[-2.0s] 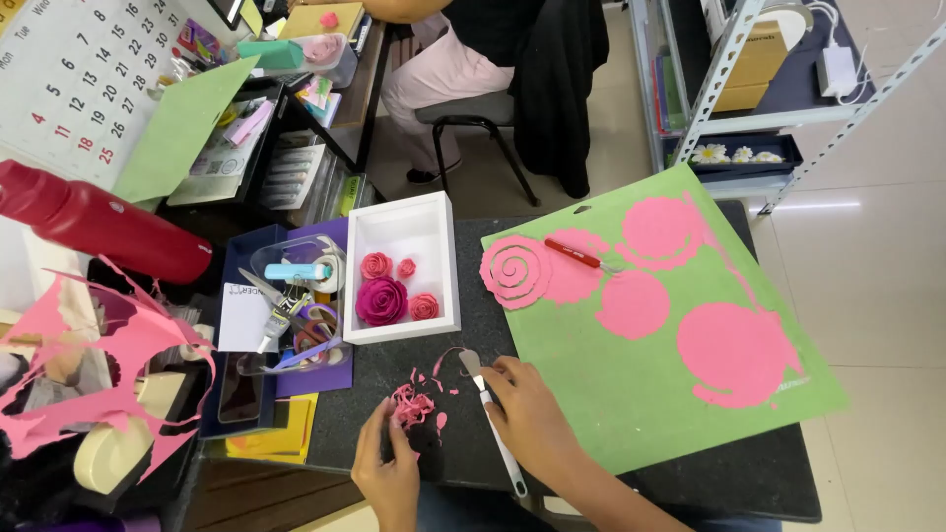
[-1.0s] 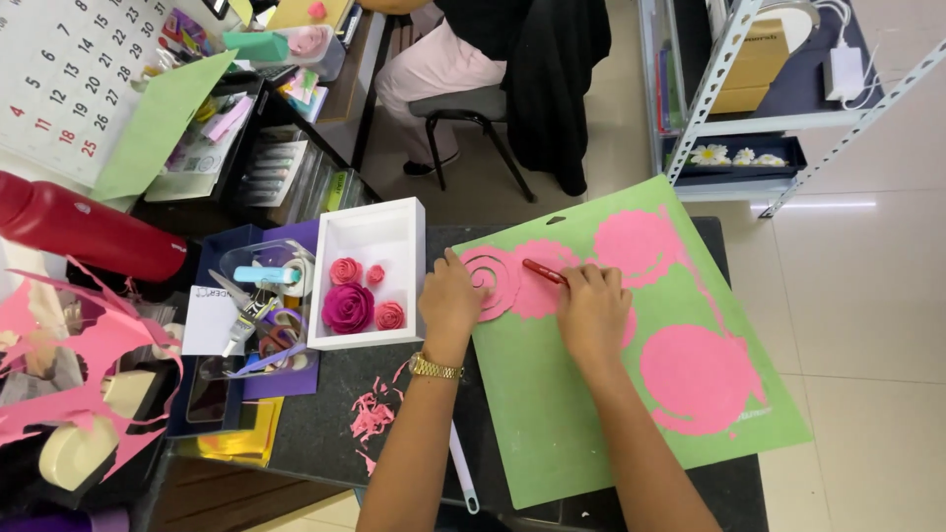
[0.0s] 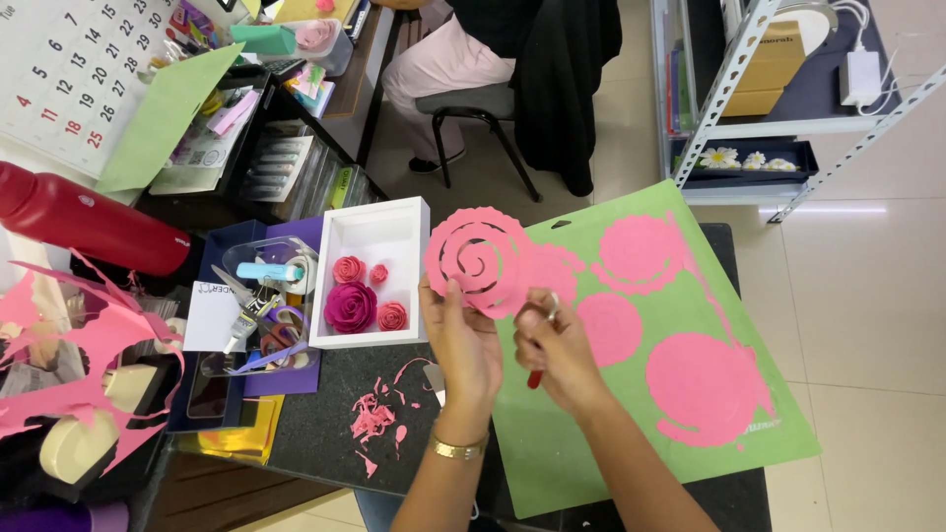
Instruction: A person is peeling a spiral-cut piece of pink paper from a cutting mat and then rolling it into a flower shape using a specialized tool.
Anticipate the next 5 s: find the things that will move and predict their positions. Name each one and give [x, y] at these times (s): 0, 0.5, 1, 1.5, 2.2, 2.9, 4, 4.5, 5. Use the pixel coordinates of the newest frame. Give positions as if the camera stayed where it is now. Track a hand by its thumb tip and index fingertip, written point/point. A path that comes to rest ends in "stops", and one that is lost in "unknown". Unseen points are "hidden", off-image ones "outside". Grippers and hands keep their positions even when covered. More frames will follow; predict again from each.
pink paper spiral: [479, 262] [475, 294] [501, 324] [504, 329] [480, 345] [481, 381] [465, 465] outside outside
red-handled tweezers: [541, 355] [528, 342] [547, 371] hidden hidden [526, 352] hidden hidden outside
left hand: [449, 282]/[444, 266] [455, 314]/[434, 300] [525, 315]/[451, 298] [497, 355]/[485, 328] [458, 346]/[457, 325] [471, 355]/[481, 347] [399, 419]/[421, 414] outside outside
right hand: [524, 314]/[528, 304] [488, 342]/[504, 351] [524, 332]/[531, 331] [537, 313]/[517, 317] [511, 329]/[499, 315] [487, 357]/[520, 370] unknown

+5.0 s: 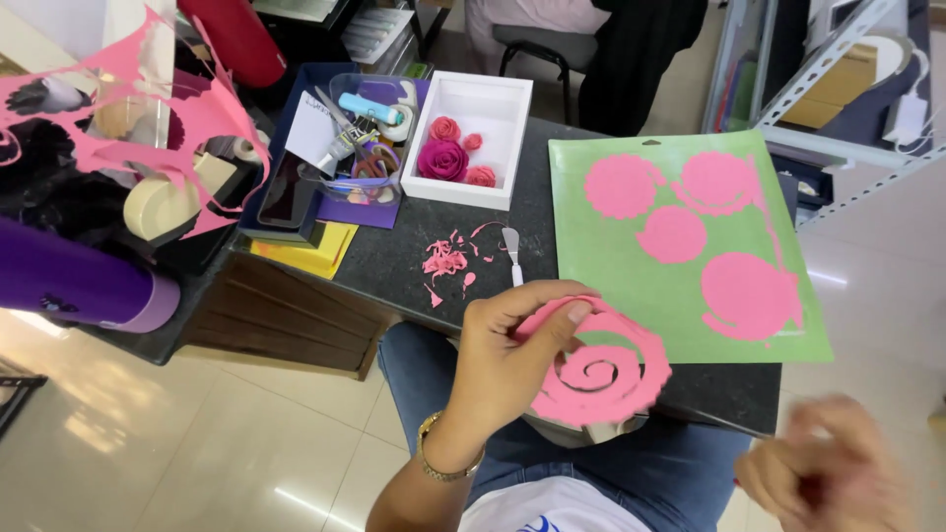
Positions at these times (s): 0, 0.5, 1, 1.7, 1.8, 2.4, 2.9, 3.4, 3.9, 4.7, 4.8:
pink paper spiral: [596, 366] [549, 403] [566, 382] [568, 391] [567, 400] [555, 417] [558, 419] [556, 424] [558, 429] [652, 403] [660, 399]
red-handled tweezers: [810, 488] [757, 419] [757, 415] [793, 487] [809, 483] [719, 490] [704, 482] [690, 478] [687, 479] [811, 464] [799, 438]
left hand: [580, 306]/[593, 301] [552, 315]/[559, 326] [582, 326]/[588, 333] [591, 323]/[602, 339] [594, 328]/[614, 341] [599, 335]/[633, 371] [609, 340]/[636, 374] [605, 344]/[637, 380] [612, 351]/[641, 387] [641, 381]/[646, 422] [636, 381]/[648, 410]
right hand: [815, 479]/[790, 461] [742, 432]/[741, 401] [732, 413]/[724, 377] [788, 500]/[791, 469] [786, 508]/[805, 465] outside/[715, 498] outside/[700, 506] outside/[685, 504] outside/[683, 503] [753, 462]/[757, 444] [747, 443]/[753, 419]

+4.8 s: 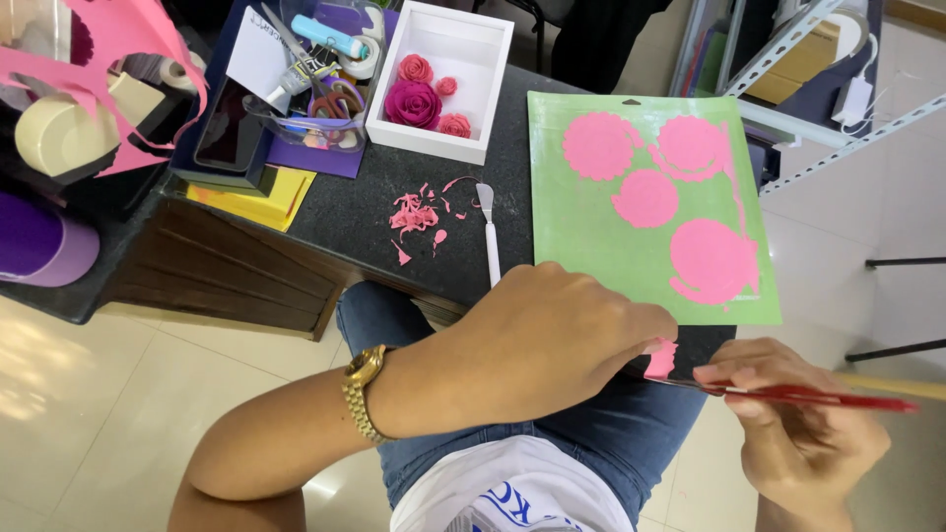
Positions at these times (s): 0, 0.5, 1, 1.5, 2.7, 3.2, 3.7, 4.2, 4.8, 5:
pink paper spiral: [659, 356] [634, 337] [619, 377] [575, 404] [563, 324] [558, 299] [576, 328] [578, 298] [582, 283] [569, 301]
red-handled tweezers: [783, 393] [840, 396] [685, 462] [623, 475] [685, 459] [722, 369] [720, 365] [695, 376] [667, 406] [687, 426]
left hand: [637, 337]/[644, 367] [667, 368]/[665, 377] [606, 395]/[625, 358] [607, 407]/[604, 420] [614, 406]/[622, 410] [605, 385]/[609, 396] [620, 393]/[635, 380] [613, 385]/[633, 386] [614, 370]/[631, 367] [615, 366]/[623, 367]
right hand: [733, 398]/[739, 376] [774, 380]/[808, 384] [674, 473]/[677, 468] [617, 503]/[613, 464] [698, 495]/[708, 465] [702, 383]/[695, 363] [710, 368]/[705, 360] [699, 373]/[683, 378] [697, 407]/[672, 419] [658, 443]/[705, 416]

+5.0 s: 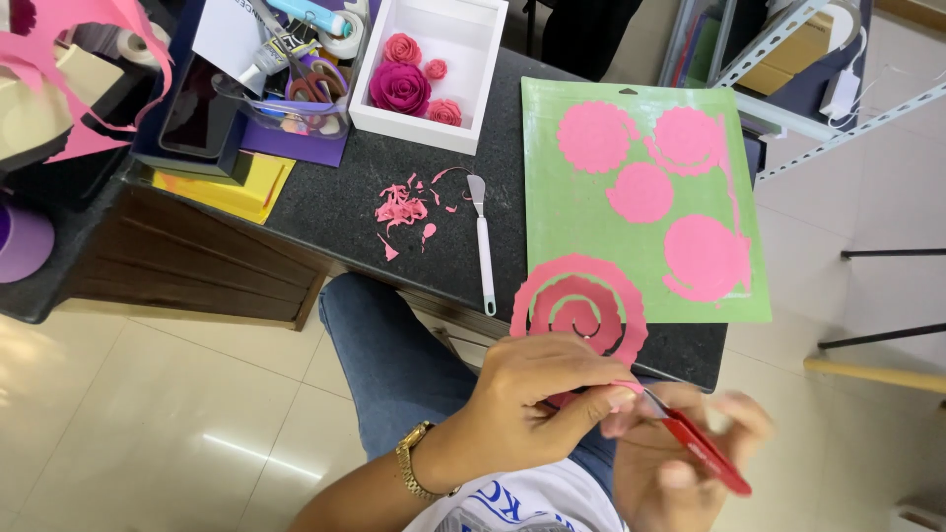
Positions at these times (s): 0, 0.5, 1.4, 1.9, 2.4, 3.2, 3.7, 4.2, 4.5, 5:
pink paper spiral: [578, 313] [563, 313] [590, 320] [584, 327] [550, 306] [589, 319] [577, 299] [566, 295] [561, 296] [555, 304]
red-handled tweezers: [695, 442] [664, 465] [717, 395] [692, 403] [658, 448] [727, 393] [662, 390] [640, 423] [640, 425] [667, 455]
left hand: [627, 386]/[636, 387] [621, 390]/[623, 391] [634, 418]/[641, 409] [618, 401]/[624, 404] [602, 373]/[606, 366] [632, 420]/[630, 417] [622, 390]/[622, 388] [613, 377]/[610, 371] [607, 377]/[599, 368] [622, 389]/[605, 380]
right hand: [665, 460]/[714, 432] [667, 504]/[657, 469] [720, 395]/[724, 390] [702, 437]/[745, 403] [640, 511]/[646, 460] [770, 379]/[734, 375] [667, 405]/[669, 379] [658, 475]/[641, 450] [625, 464]/[643, 444] [662, 486]/[673, 443]

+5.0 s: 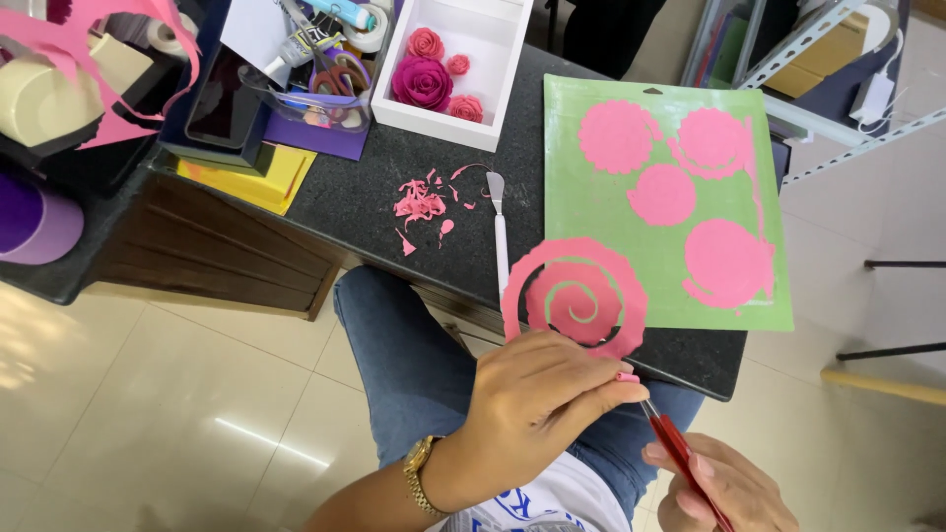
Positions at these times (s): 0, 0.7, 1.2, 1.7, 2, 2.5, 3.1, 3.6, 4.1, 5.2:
pink paper spiral: [575, 300] [610, 310] [626, 318] [604, 300] [571, 278] [585, 301] [593, 311] [599, 303] [616, 301] [567, 270]
red-handled tweezers: [681, 457] [739, 425] [689, 413] [666, 411] [648, 443] [756, 448] [688, 449] [710, 455] [745, 409] [591, 401]
left hand: [641, 388]/[624, 378] [646, 424]/[646, 415] [646, 425]/[658, 408] [644, 394]/[641, 393] [626, 364]/[624, 364] [631, 388]/[630, 386] [628, 372]/[645, 349] [638, 369]/[646, 367] [646, 389]/[652, 388] [589, 344]/[597, 347]
right hand: [675, 487]/[688, 445] [805, 416]/[743, 410] [715, 376]/[699, 399] [661, 413]/[662, 400] [651, 497]/[629, 469] [791, 483]/[782, 451] [694, 495]/[716, 484] [719, 455]/[752, 472] [807, 417]/[770, 403] [595, 417]/[585, 402]

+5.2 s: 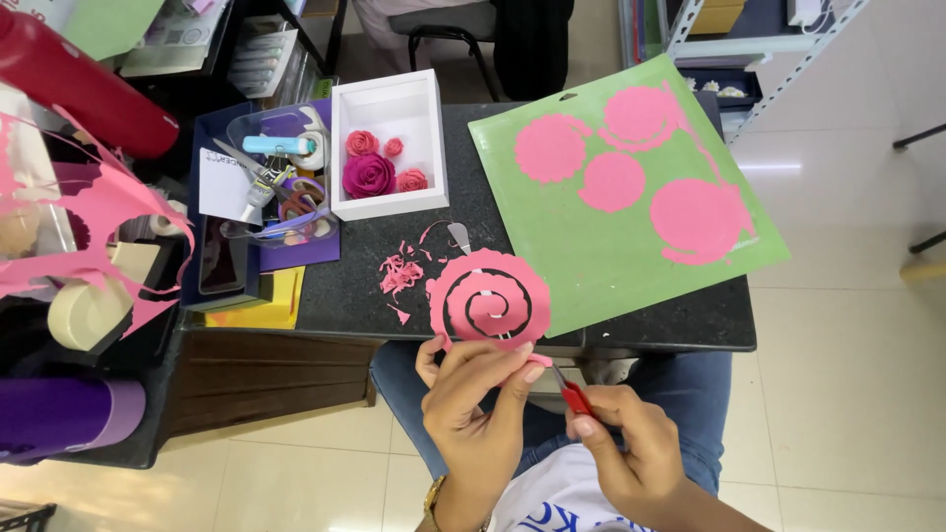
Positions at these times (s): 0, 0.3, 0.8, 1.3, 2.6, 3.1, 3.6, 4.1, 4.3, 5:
pink paper spiral: [489, 301] [483, 294] [492, 269] [469, 301] [563, 311] [576, 294] [595, 264] [573, 244] [572, 237] [561, 235]
red-handled tweezers: [578, 403] [593, 407] [617, 398] [610, 391] [672, 373] [700, 352] [706, 345] [657, 316] stops
left hand: [533, 357]/[538, 358] [533, 345]/[539, 345] [546, 324]/[543, 321] [527, 311]/[550, 324] [596, 344]/[603, 342] [619, 348]/[623, 341] [635, 332]/[638, 337] [613, 301]/[620, 308] [618, 295]/[629, 284] [616, 293]/[614, 282]
right hand: [584, 418]/[576, 406] [601, 410]/[587, 415] [618, 393]/[599, 405] [612, 404]/[584, 359] [635, 377]/[630, 352] [665, 359]/[668, 342] [699, 345]/[697, 343] [656, 342]/[667, 302] [671, 319]/[662, 300] [654, 327]/[649, 301]

